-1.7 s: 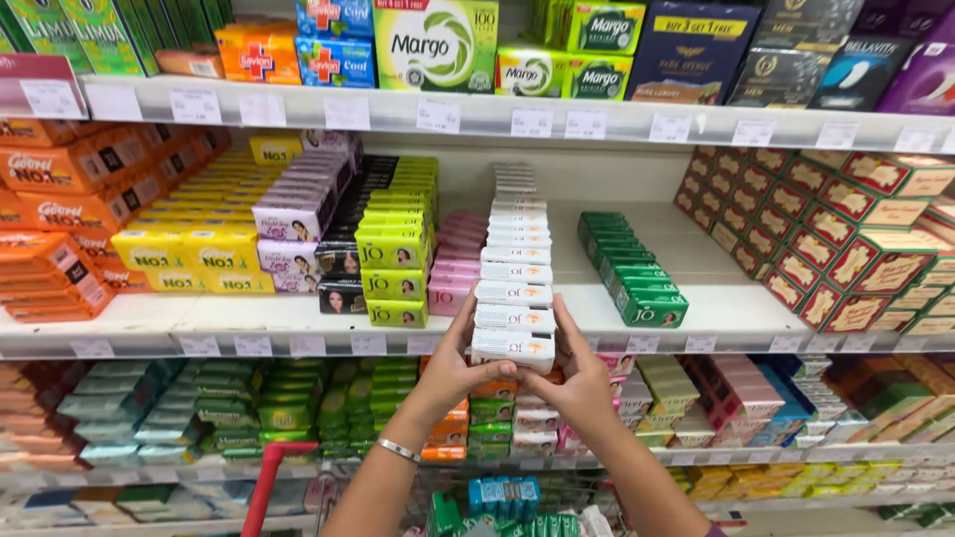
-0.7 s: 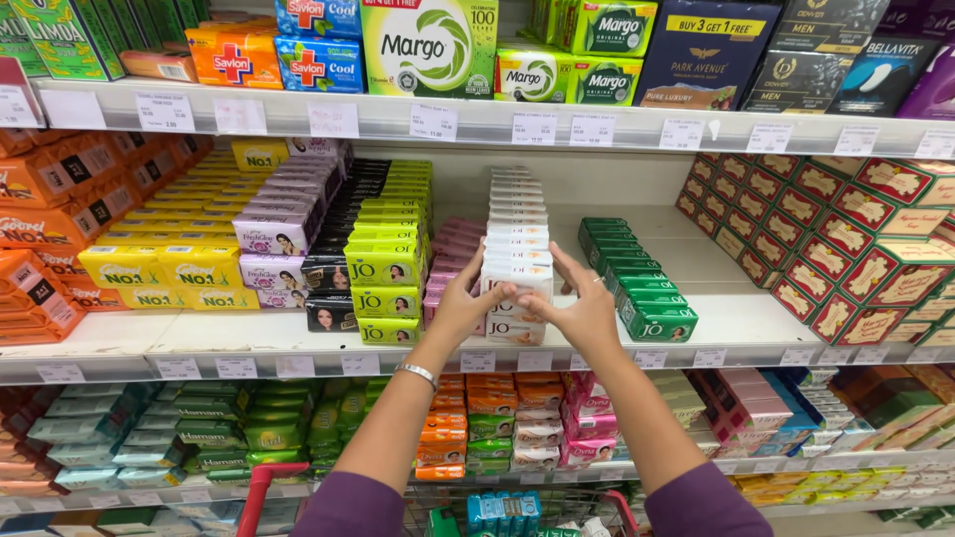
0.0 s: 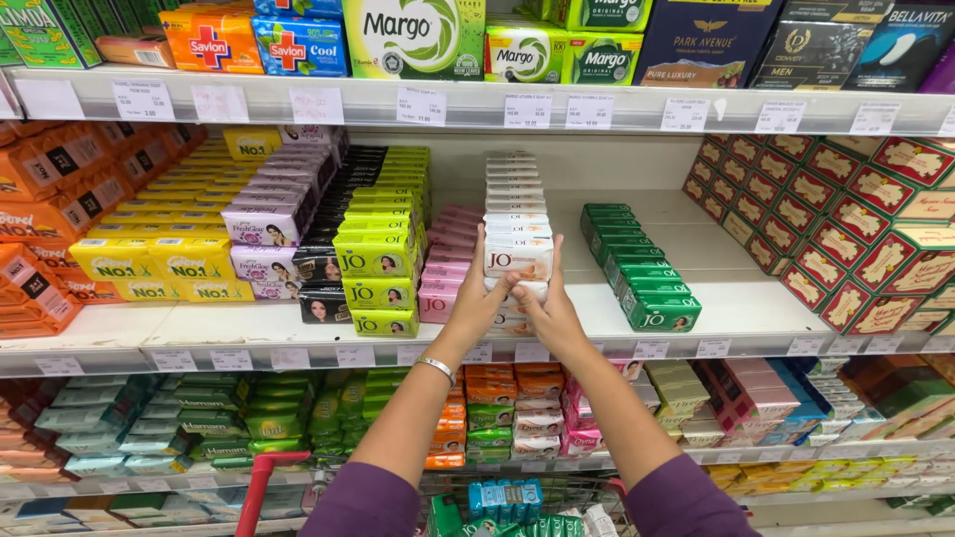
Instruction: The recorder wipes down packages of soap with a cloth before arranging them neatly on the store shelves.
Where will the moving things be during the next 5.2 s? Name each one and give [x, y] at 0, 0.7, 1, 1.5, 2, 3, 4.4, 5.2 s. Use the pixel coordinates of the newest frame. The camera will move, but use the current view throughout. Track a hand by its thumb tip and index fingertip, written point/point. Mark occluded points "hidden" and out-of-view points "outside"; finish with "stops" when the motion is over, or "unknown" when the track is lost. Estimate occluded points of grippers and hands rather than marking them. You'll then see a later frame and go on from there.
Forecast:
left hand: [519, 272]/[479, 224] [494, 344]/[471, 303] [442, 453]/[442, 424] outside outside outside outside outside
right hand: [516, 287]/[560, 239] [532, 329]/[555, 290] [481, 434]/[483, 396] outside outside outside outside outside

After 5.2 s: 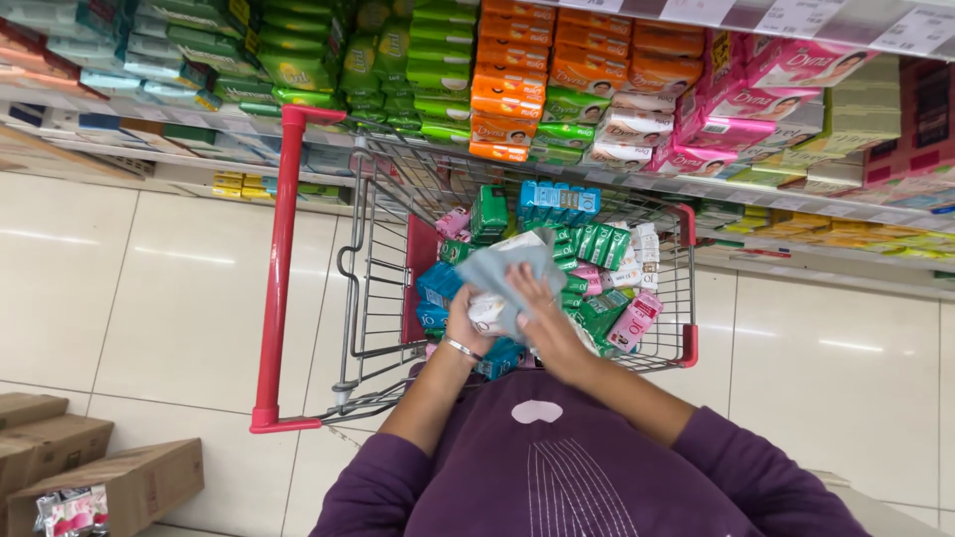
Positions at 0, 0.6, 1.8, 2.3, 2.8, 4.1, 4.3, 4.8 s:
white JO soap multipack: [491, 303] [517, 300] [503, 303] [502, 296] [523, 307] [487, 316] [482, 315] [506, 361]
grey-blue cloth: [509, 274] [549, 237] [513, 213] [530, 225] [535, 221] [508, 255] [493, 265] [502, 264]
left hand: [478, 285]/[504, 271] [491, 301]/[520, 285] [477, 269]/[518, 256] [460, 257]/[504, 251] [515, 302]/[504, 258] [469, 285]/[498, 270] [470, 293]/[490, 271] [497, 326]/[521, 310]
right hand: [530, 305]/[521, 268] [546, 260]/[562, 222] [528, 255]/[533, 211] [534, 241]/[522, 221] [551, 242]/[548, 212] [514, 281]/[514, 236] [517, 296]/[528, 247] [519, 284]/[515, 259]

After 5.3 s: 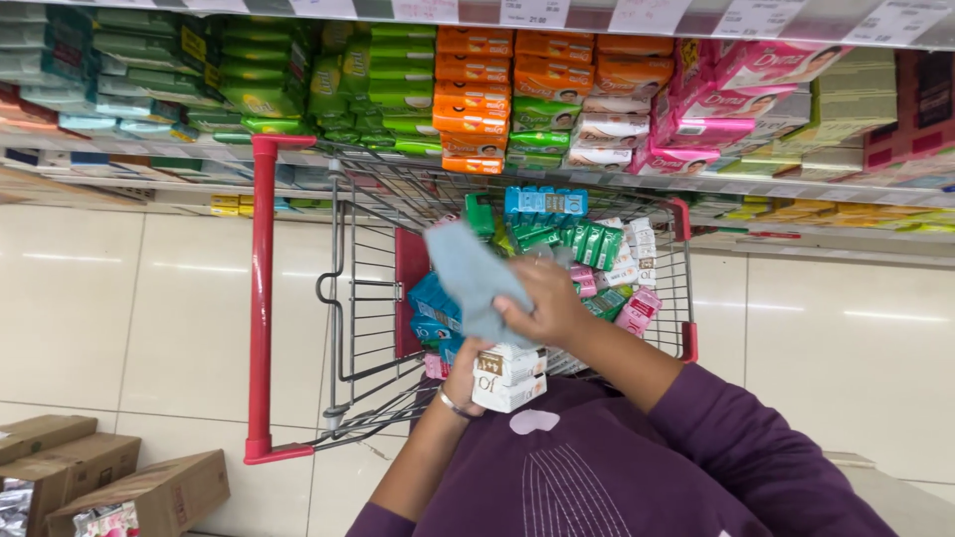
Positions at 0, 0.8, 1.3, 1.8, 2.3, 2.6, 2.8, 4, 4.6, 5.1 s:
white JO soap multipack: [507, 368] [488, 306] [450, 275] [511, 296] [513, 302] [498, 291] [495, 273] outside outside outside
grey-blue cloth: [482, 279] [528, 258] [510, 326] [516, 354] [516, 354] [516, 354] [516, 354] hidden hidden hidden
left hand: [488, 340]/[517, 320] [461, 299]/[489, 281] [425, 268]/[457, 248] [484, 266]/[506, 272] [496, 270]/[513, 288] [487, 285]/[504, 280] [465, 286]/[497, 261] outside outside outside
right hand: [494, 308]/[495, 287] [516, 273]/[511, 251] [510, 335]/[508, 316] [509, 336]/[511, 266] [514, 327]/[518, 266] [502, 350]/[514, 267] [500, 343]/[528, 271] [636, 32]/outside outside outside

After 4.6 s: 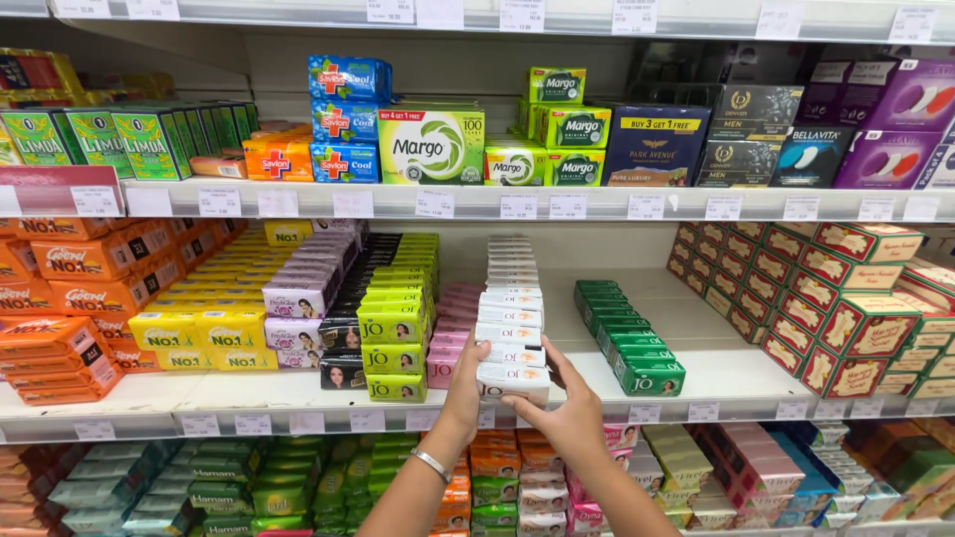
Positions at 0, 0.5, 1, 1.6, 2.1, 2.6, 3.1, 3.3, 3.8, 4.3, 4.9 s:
white JO soap multipack: [512, 367] [510, 353] [520, 335] [514, 318] [513, 314] stops
left hand: [485, 345]/[496, 318] [490, 334]/[492, 297] [500, 315]/[511, 292] [495, 292]/[514, 299] [495, 285]/[511, 293] [492, 284]/[505, 289] [490, 285]/[499, 283] [490, 285]/[498, 286] [490, 284]/[503, 291] [468, 292]/[491, 278] [475, 297]/[488, 291]
right hand: [507, 401]/[544, 336] [503, 409]/[544, 309] [513, 375]/[541, 296] [510, 337]/[532, 278] [510, 323]/[535, 272] [507, 319]/[532, 270] [505, 319]/[531, 275] [506, 319]/[530, 275] [510, 321]/[531, 277] [534, 310]/[536, 283] [536, 307]/[536, 295]

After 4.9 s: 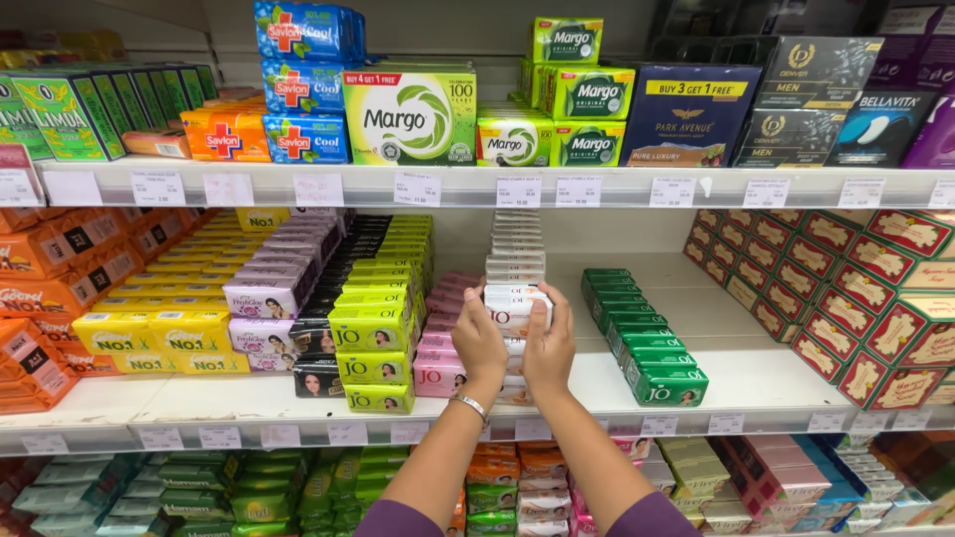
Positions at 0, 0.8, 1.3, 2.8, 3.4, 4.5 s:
left hand: [469, 293]/[486, 284] [515, 307]/[496, 284] [517, 320]/[488, 285] outside outside outside
right hand: [541, 305]/[542, 289] [535, 309]/[551, 283] [536, 322]/[555, 293] outside outside outside

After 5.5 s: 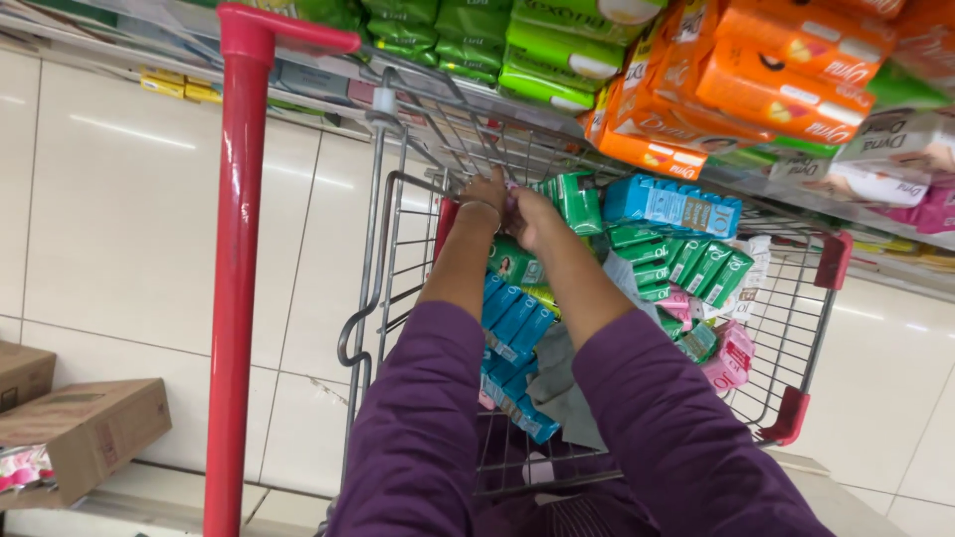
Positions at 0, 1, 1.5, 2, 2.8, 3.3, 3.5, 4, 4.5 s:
grey-blue cloth: [564, 380] [564, 380] [564, 380] [564, 380] [583, 357] [584, 353] [568, 365] [620, 372] [663, 407]
pink JO soap multipack: [510, 189] [497, 170] [481, 195] [471, 239] [532, 328] [515, 316] [499, 306] [569, 369] [579, 407]
left hand: [501, 189]/[494, 165] [487, 200]/[479, 154] [483, 231]/[458, 185] [507, 278]/[477, 233] [505, 309]/[531, 298] [490, 307]/[497, 284] [513, 293]/[521, 284] [560, 349]/[570, 323] [566, 366]/[598, 352]
right hand: [513, 187]/[505, 191] [493, 164]/[497, 164] [484, 194]/[488, 196] [485, 225]/[511, 214] [579, 331]/[571, 302] [595, 377]/[606, 356] [564, 386]/[583, 351] [639, 343]/[616, 304] [694, 430]/[665, 348]

